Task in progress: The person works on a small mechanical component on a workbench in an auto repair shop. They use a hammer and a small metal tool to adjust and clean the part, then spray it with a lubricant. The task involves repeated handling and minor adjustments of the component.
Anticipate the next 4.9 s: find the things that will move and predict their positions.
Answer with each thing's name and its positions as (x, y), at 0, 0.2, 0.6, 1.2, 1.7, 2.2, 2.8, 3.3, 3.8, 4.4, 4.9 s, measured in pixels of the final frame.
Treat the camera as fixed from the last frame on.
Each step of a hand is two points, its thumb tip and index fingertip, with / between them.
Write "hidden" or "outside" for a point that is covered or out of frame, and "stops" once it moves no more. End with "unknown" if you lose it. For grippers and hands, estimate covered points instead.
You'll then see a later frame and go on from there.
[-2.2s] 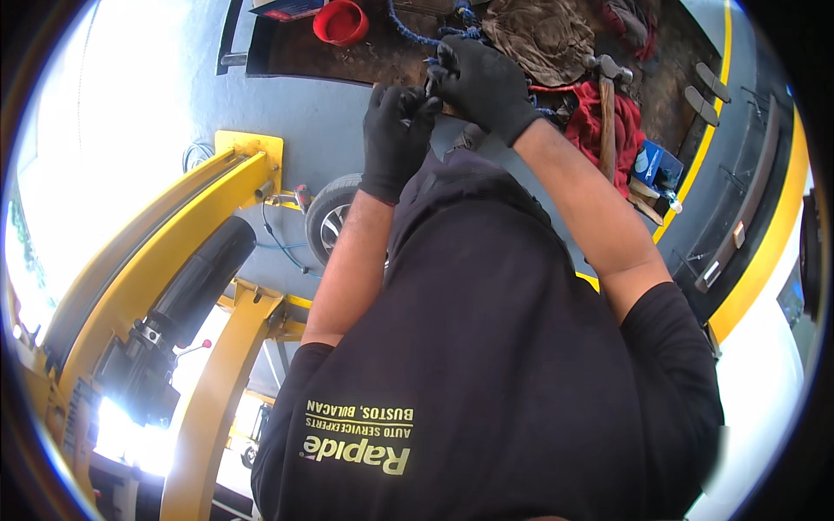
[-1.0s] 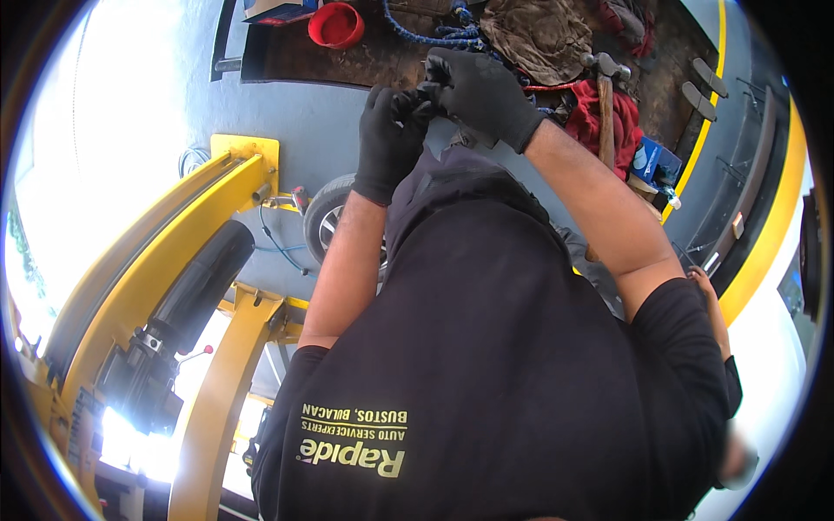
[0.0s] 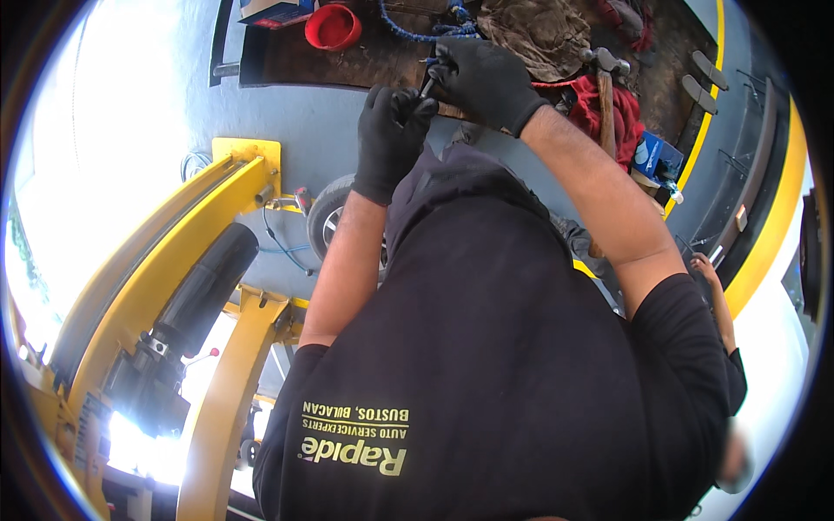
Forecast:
metal caliper slide pin: (426, 90) (426, 91) (426, 89) (395, 88) (360, 93) (361, 90) (363, 86) (366, 82) (363, 87) stops
left hand: (433, 106)/(413, 104) (435, 108)/(411, 108) (435, 107)/(411, 107) (403, 110)/(384, 107) (367, 89)/(352, 86) (369, 90)/(353, 90) (369, 99)/(352, 92) (369, 96)/(352, 88) (370, 99)/(351, 98) stops
right hand: (435, 68)/(445, 54) (431, 76)/(442, 64) (437, 75)/(445, 61) (440, 51)/(459, 35) (366, 64)/(385, 38) (371, 60)/(391, 41) (376, 61)/(393, 41) (374, 64)/(398, 40) (377, 64)/(401, 47) (373, 66)/(394, 48) (374, 67)/(390, 45)

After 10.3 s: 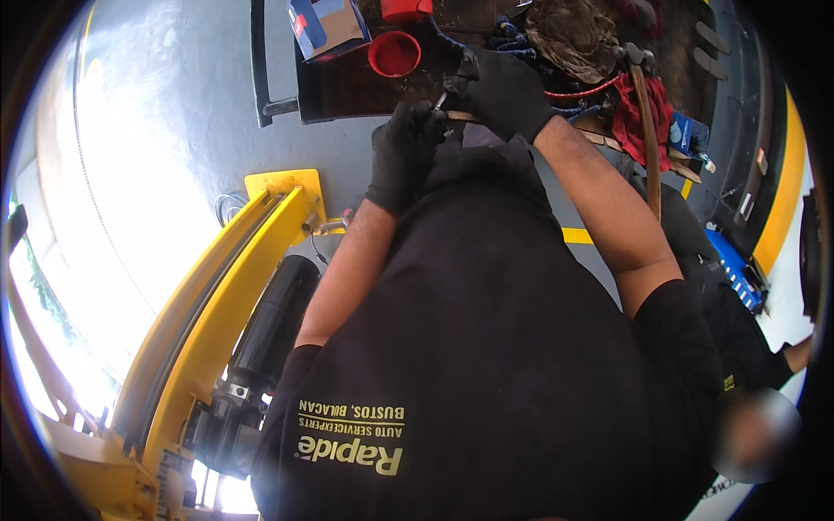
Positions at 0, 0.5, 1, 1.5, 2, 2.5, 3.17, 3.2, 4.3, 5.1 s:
small dark sandpaper scrap: (452, 86) (448, 97) (454, 85) (441, 102) (447, 96) (448, 94) (445, 101) (443, 102) (472, 77) (453, 98)
right hand: (447, 90)/(460, 66) (442, 97)/(450, 75) (451, 81)/(461, 54) (442, 91)/(453, 71) (450, 89)/(451, 65) (443, 90)/(451, 77) (444, 89)/(457, 75) (442, 92)/(453, 76) (475, 66)/(491, 54) (447, 101)/(465, 77)

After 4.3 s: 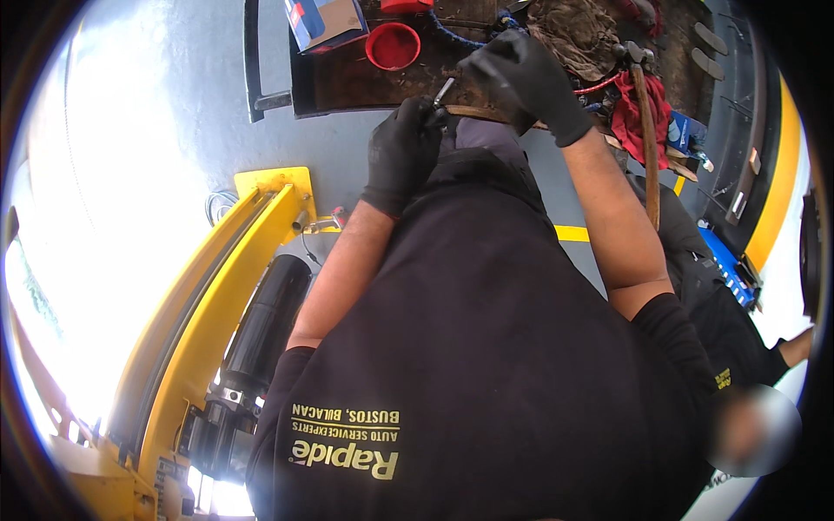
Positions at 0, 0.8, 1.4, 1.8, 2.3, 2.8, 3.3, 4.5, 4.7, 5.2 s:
small dark sandpaper scrap: (472, 69) (451, 90) (447, 96) (445, 96) (444, 93) (450, 83) (441, 94) (444, 88) stops
left hand: (441, 117)/(428, 106) (444, 116)/(431, 110) (444, 116)/(431, 113) (442, 115)/(429, 110) (439, 116)/(426, 113) (435, 117)/(427, 106) (436, 113)/(420, 111) (436, 115)/(419, 116) (438, 119)/(420, 121) (439, 112)/(419, 113)
right hand: (476, 58)/(491, 46) (445, 93)/(463, 69) (445, 88)/(462, 71) (444, 86)/(456, 65) (444, 86)/(463, 64) (444, 82)/(463, 73) (440, 88)/(452, 70) (447, 83)/(460, 72) (447, 83)/(462, 68) (443, 84)/(456, 61)

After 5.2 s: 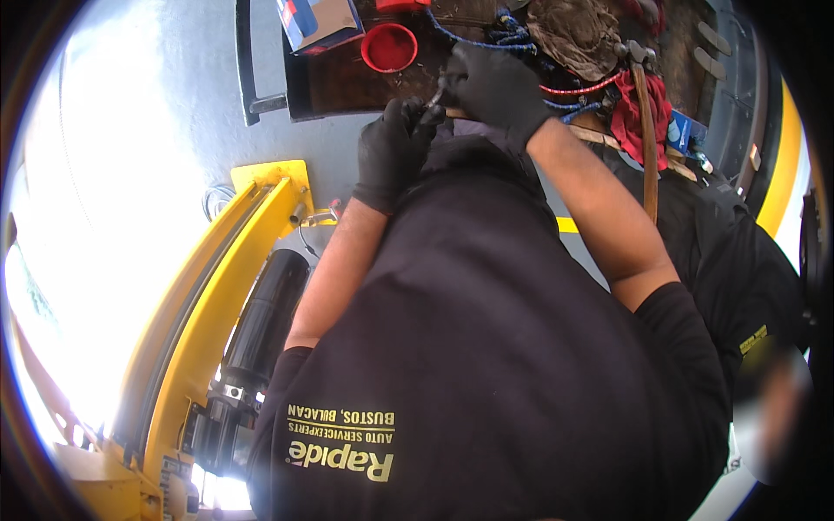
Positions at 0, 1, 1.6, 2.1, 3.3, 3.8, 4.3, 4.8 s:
metal caliper slide pin: (435, 99) (440, 94) (437, 95) (441, 89) (435, 87) (440, 74) (418, 155) (378, 165)
small dark sandpaper scrap: (446, 83) (461, 75) (449, 76) (463, 64) (509, 32) (585, 46) hidden hidden
red spray can cap: (403, 5) (403, 5) (403, 5) (403, 5) (403, 5) (403, 5) outside outside
left hand: (435, 111)/(415, 111) (441, 113)/(419, 112) (437, 114)/(417, 116) (434, 109)/(415, 119) (416, 112)/(417, 104) (418, 97)/(415, 93) (408, 183)/(399, 172) (381, 192)/(381, 170)
right hand: (439, 82)/(453, 58) (458, 63)/(470, 43) (442, 75)/(452, 66) (461, 57)/(478, 44) (503, 34)/(520, 19) (579, 61)/(587, 47) outside outside

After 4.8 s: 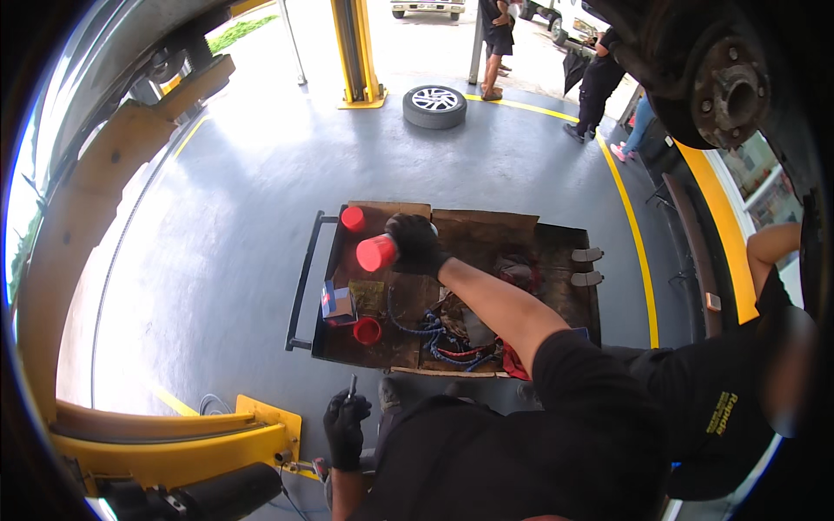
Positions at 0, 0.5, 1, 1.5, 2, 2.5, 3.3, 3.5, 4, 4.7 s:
metal caliper slide pin: (352, 388) (429, 265) (411, 258) (407, 259) (420, 305) (420, 312) (423, 305) (423, 305) hidden hidden
aerosol spray can: (407, 244) (440, 346) (458, 351) (462, 339) (472, 337) (449, 336) (453, 336) (445, 339) (503, 351) (503, 346)
red spray can cap: (375, 254) (424, 309) (409, 288) (376, 264) (387, 268) stops
left hand: (351, 401)/(354, 393) (414, 278)/(425, 274) (406, 266)/(410, 265) (398, 265)/(397, 265) (406, 318)/(407, 306) (406, 318)/(413, 306) (408, 316)/(415, 301) (410, 316)/(417, 301) (404, 314)/(409, 304) (409, 367)/(415, 360)
right hand: (393, 257)/(389, 232) (417, 343)/(425, 303) (436, 345)/(445, 317) (449, 341)/(471, 306) (453, 343)/(470, 316) (435, 339)/(434, 316) (438, 346)/(436, 317) (432, 346)/(433, 317) (497, 341)/(516, 313) (494, 334)/(518, 304)

